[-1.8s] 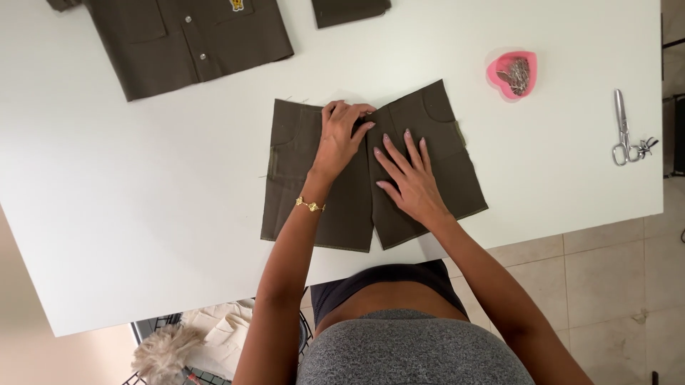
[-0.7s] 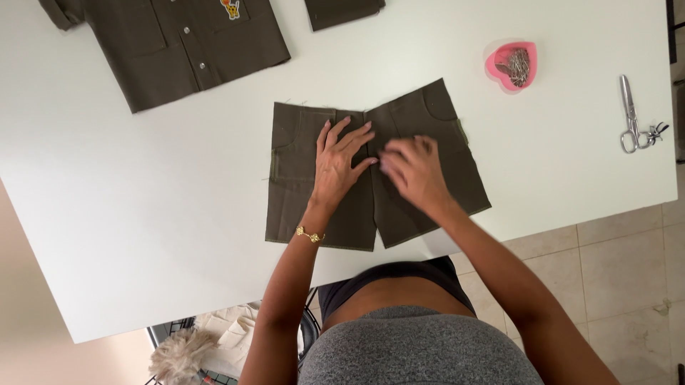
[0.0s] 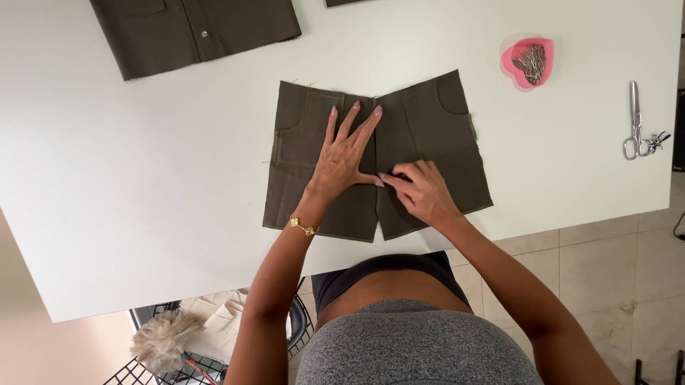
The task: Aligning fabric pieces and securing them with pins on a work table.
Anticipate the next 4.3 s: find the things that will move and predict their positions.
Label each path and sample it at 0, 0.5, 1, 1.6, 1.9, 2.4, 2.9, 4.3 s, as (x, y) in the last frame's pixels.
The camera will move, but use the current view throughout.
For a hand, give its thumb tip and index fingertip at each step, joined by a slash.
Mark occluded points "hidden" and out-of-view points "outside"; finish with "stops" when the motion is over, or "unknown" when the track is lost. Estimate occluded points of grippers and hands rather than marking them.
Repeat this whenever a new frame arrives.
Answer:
olive fabric shorts panel with curved pocket: (431, 153) (424, 155) (412, 172) (341, 162) (344, 162) (344, 162) (351, 176) (380, 176)
olive fabric shorts panel with patch pocket: (323, 163) (323, 163) (323, 163) (339, 164) (342, 165) (341, 165) hidden hidden
left hand: (378, 187)/(381, 110) (379, 192)/(378, 115) (345, 170)/(329, 138) (309, 168)/(315, 161) (311, 157)/(317, 158) (310, 159)/(315, 158) (323, 189)/(316, 177) (343, 113)/(339, 110)
right hand: (397, 181)/(381, 176) (439, 143)/(480, 107) (403, 188)/(418, 156) (394, 185)/(386, 168) (392, 173)/(386, 155) (390, 117)/(383, 100) (390, 161)/(396, 130) (375, 158)/(382, 131)

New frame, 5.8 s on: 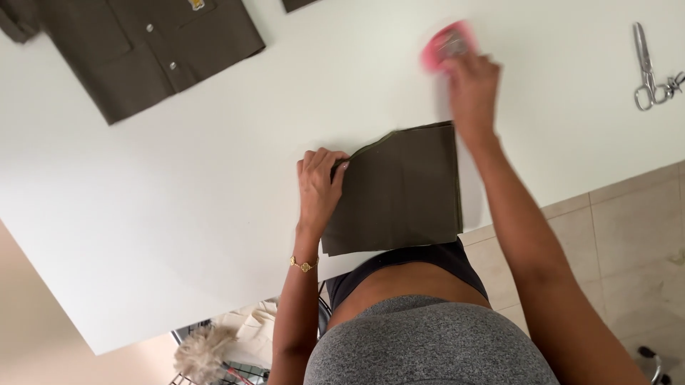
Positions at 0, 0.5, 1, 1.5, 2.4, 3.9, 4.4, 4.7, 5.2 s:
pink heart-shaped pin dish: (448, 47) (369, 102) stops
silver sewing pin: hidden hidden hidden (366, 158) (361, 168) (360, 178) hidden hidden hidden
left hand: (344, 164)/(347, 160) (355, 165)/(351, 164) (365, 163)/(357, 158) (353, 164)/(352, 161) (353, 163)/(352, 162) (355, 177)/(350, 166) (343, 182)/(341, 175) (342, 173)/(343, 180) (347, 175)/(342, 181)
right hand: (457, 77)/(444, 70) (370, 101)/(367, 90) (365, 100)/(365, 102) (372, 157)/(371, 154) (364, 172)/(365, 169) (365, 179)/(382, 181) (369, 178)/(379, 172) (379, 100)/(382, 102) (373, 98)/(374, 100)

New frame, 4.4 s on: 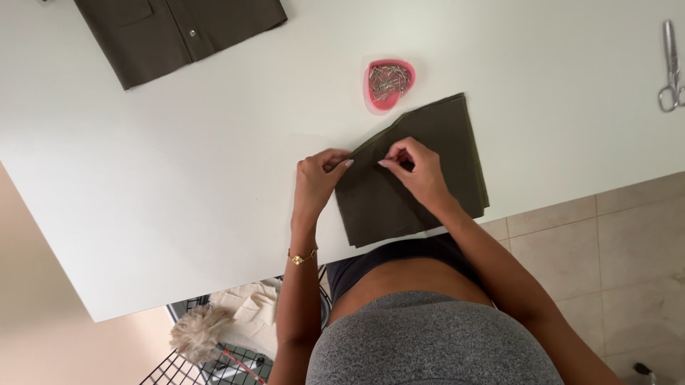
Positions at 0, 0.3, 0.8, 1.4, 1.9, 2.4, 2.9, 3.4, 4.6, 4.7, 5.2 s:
olive fabric shorts panel with curved pocket: (413, 173) (418, 166) (416, 167) (417, 166) (417, 164) (421, 161) stops
silver sewing pin: hidden hidden hidden hidden (359, 139) (361, 157) (359, 158) (359, 162) (356, 162) hidden hidden
left hand: (353, 163)/(352, 156) (353, 154)/(353, 162) (358, 156)/(353, 162) (359, 164)/(352, 164) (357, 163)/(346, 160) (354, 163)/(351, 159) (354, 167)/(352, 165) (353, 168)/(353, 164) (351, 175)/(351, 164) (347, 176)/(349, 163) (373, 146)/(372, 143)
right hand: (379, 161)/(390, 156) (396, 81)/(399, 83) (390, 80)/(390, 83) (385, 84)/(381, 76) (359, 141)/(356, 138) (363, 155)/(365, 153) (361, 154)/(363, 154) (359, 158)/(360, 158) (381, 146)/(373, 140) (387, 142)/(381, 135) (383, 155)/(391, 150)

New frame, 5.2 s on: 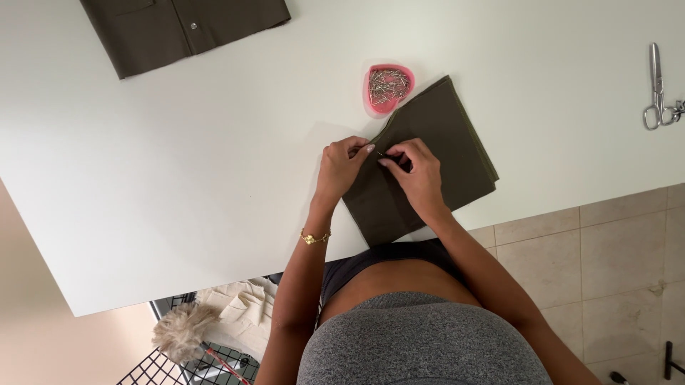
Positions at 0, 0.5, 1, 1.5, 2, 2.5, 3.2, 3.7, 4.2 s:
silver sewing pin: hidden (394, 144) (375, 141) (374, 144) (374, 143) (373, 146) stops
left hand: (371, 148)/(370, 145) (371, 148)/(371, 146) (368, 153)/(366, 148) (369, 151)/(366, 149) (369, 152)/(366, 148) (371, 155)/(370, 150) (359, 165)/(361, 156) (337, 180)/(335, 164) (366, 203)/(360, 197)
right hand: (381, 158)/(389, 153) (401, 143)/(401, 144) (380, 138)/(383, 137) (380, 138)/(383, 138) (377, 137)/(380, 140) (378, 142)/(380, 141) (383, 140)/(378, 138) (391, 140)/(387, 137) (377, 99)/(386, 51)

